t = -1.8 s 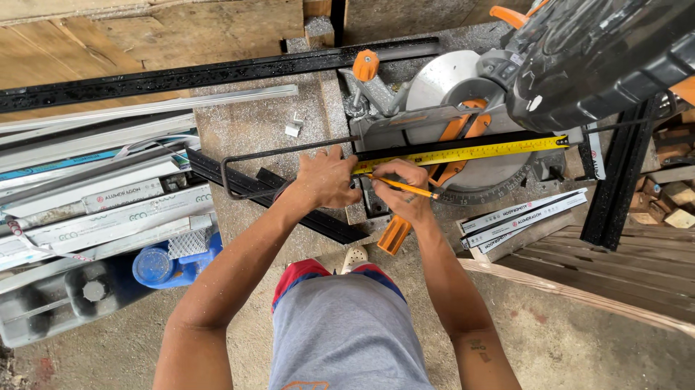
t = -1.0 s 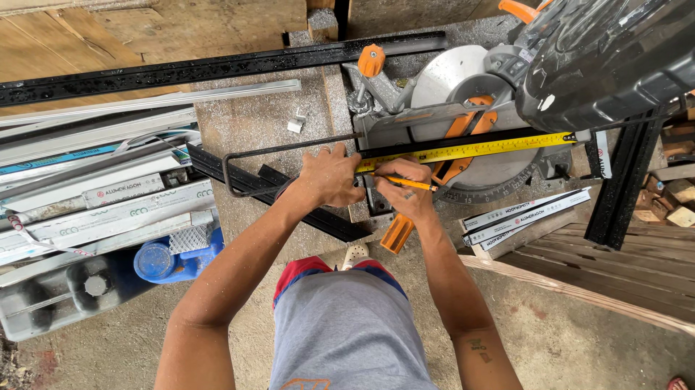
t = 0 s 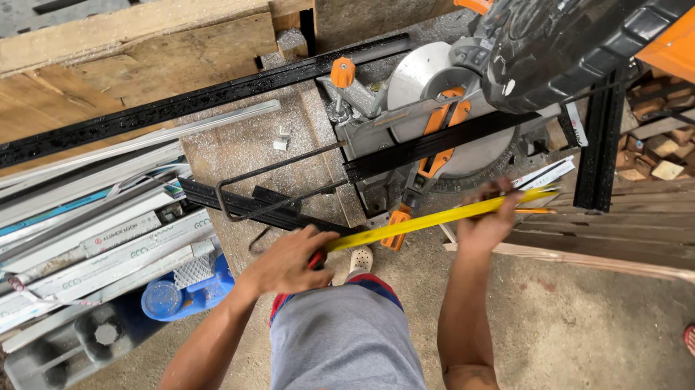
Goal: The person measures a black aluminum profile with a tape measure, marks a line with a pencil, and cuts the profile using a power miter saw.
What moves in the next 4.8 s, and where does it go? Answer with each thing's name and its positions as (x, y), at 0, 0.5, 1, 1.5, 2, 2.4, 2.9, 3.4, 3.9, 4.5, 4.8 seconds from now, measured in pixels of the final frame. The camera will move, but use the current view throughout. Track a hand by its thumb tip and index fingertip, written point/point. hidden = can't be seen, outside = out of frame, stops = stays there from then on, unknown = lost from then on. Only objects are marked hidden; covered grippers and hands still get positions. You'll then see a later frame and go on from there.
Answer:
black aluminum profile with mitered ends: (440, 142) (440, 142) (442, 140) (390, 282) (353, 146) (349, 139) (356, 138) stops
red tape measure with yellow blade: (319, 256) (268, 244) stops
orange pencil: (523, 210) (272, 224) (284, 222) stops
orange and gray miter saw: (548, 60) (548, 60) (548, 60) (548, 60) (548, 60) (548, 60) (548, 60) (544, 76) (511, 92) (507, 98) (509, 100)
left hand: (329, 277)/(333, 233) (285, 258)/(254, 221) (307, 240)/(294, 222) (376, 273)/(409, 246) (364, 161)/(334, 146) (363, 148)/(330, 136) (371, 150)/(337, 148) (367, 148)/(332, 154) (370, 151)/(339, 153) stops
right hand: (517, 194)/(495, 185) (286, 247)/(289, 224) (365, 167)/(397, 166) (436, 346)/(428, 315) (424, 152)/(433, 135) (398, 138)/(411, 118) (646, 70)/(650, 54) (641, 111)/(655, 83) (579, 183)/(606, 161) (568, 196)/(588, 179) (569, 197)/(588, 183)

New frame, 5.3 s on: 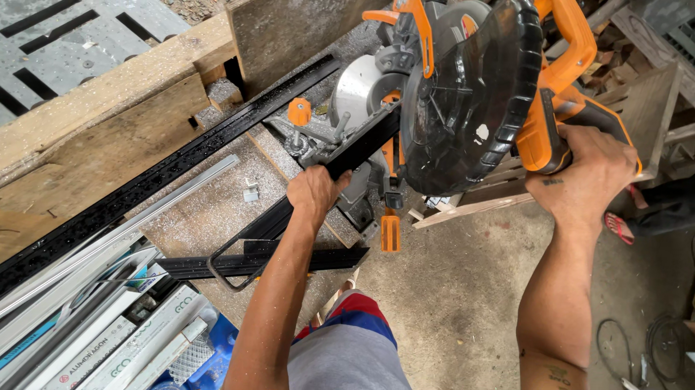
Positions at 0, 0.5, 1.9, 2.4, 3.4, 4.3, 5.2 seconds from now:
orange and gray miter saw: (469, 97) (477, 105) (463, 116) (457, 124) (448, 133) (447, 130) (444, 136)
left hand: (353, 173)/(323, 186) (358, 174)/(322, 184) (354, 172)/(320, 182) (351, 171)/(320, 180) (350, 170)/(316, 182) (350, 169)/(316, 180) (347, 168)/(311, 177)
right hand: (553, 165)/(559, 150) (554, 162)/(559, 144) (542, 172)/(551, 150) (536, 175)/(544, 154) (526, 175)/(530, 152) (521, 174)/(525, 153) (511, 165)/(522, 150)

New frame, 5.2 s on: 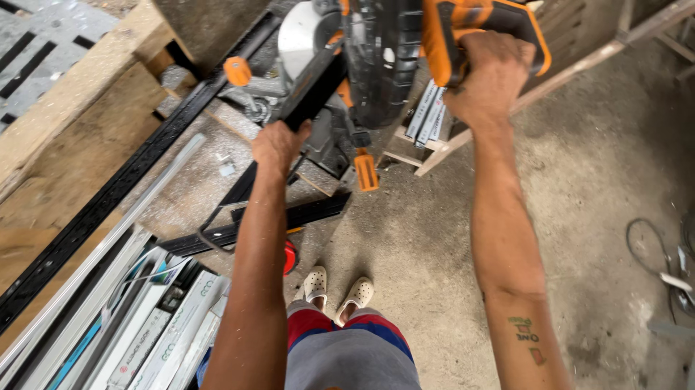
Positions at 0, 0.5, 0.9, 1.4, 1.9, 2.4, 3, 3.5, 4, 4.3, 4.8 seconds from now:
black aluminum profile with mitered ends: (291, 117) (288, 120) (285, 123) (267, 183) (209, 256) (104, 356) (236, 260) (279, 225) (140, 238) (223, 224) (220, 229)
red tape measure with yellow blade: (288, 257) (288, 257) (288, 257) (288, 257) (288, 257) (288, 257) (292, 256) (300, 277) (404, 289) (367, 292) (360, 293)
orange and gray miter saw: (386, 56) (399, 62) (409, 47) (403, 16) (338, 20) stops
left hand: (311, 122)/(281, 142) (302, 124)/(266, 141) (301, 130)/(264, 137) (281, 203)/(246, 201) (205, 271)/(196, 244) (121, 364)/(147, 298) (261, 288)/(249, 266) (301, 268)/(285, 241) (164, 230)/(171, 220) (201, 220)/(230, 198) (204, 224)/(237, 202)
right hand: (458, 65)/(462, 44) (434, 91)/(447, 66) (430, 100)/(442, 78) (471, 11)/outside (328, 170)/(319, 111) (248, 333)/(225, 307) (299, 259)/(287, 236) (296, 299)/(293, 238) (402, 296)/(377, 271) (368, 299)/(349, 269) (356, 308)/(340, 271)

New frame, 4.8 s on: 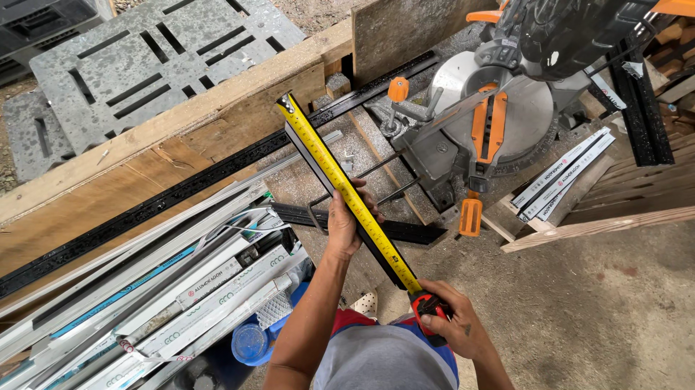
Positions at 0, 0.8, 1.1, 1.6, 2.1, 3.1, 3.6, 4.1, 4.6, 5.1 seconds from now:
black aluminum profile with mitered ends: (341, 199) (346, 194) (348, 191) (348, 190) (319, 178) (278, 165) (296, 198) (247, 278) (302, 261) (311, 258)
red tape measure with yellow blade: (431, 313) (416, 318) (417, 318) (419, 315) (430, 306) (512, 315) (468, 307) (392, 272) (413, 210) (416, 213)
left hand: (333, 190)/(362, 185) (332, 193)/(360, 187) (333, 192)/(361, 188) (340, 189)/(363, 187) (316, 163)/(338, 165) (253, 163)/(281, 150) (286, 204)/(307, 199) (234, 281)/(244, 271) (296, 263)/(298, 252) (310, 262)/(312, 249)
right hand: (426, 323)/(419, 285) (403, 329)/(418, 285) (403, 330)/(418, 286) (407, 328)/(420, 286) (429, 323)/(424, 284) (522, 310)/(477, 287) (481, 321)/(445, 279) (395, 289)/(391, 249) (395, 225)/(394, 214) (376, 243)/(374, 240)

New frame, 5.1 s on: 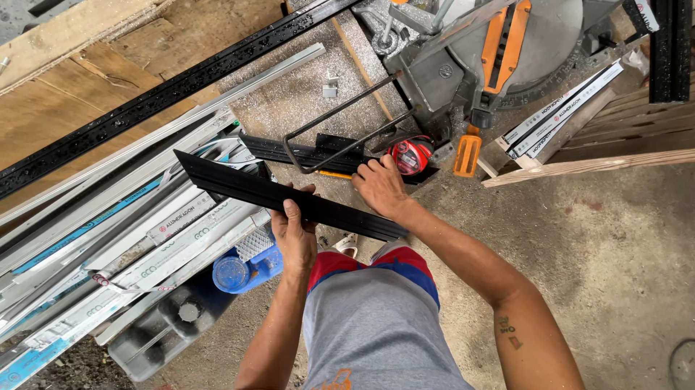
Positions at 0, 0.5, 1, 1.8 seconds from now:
black aluminum profile with mitered ends: (288, 199) (308, 220) (447, 238) (491, 256)
orange pencil: (336, 174) (334, 179) (535, 258) (549, 286)
left hand: (287, 204)/(289, 189) (310, 224)/(306, 205) (439, 241)/(434, 222) (477, 255)/(482, 242)
right hand: (362, 184)/(359, 180) (359, 183)/(357, 177) (501, 250)/(509, 247) (522, 268)/(526, 268)

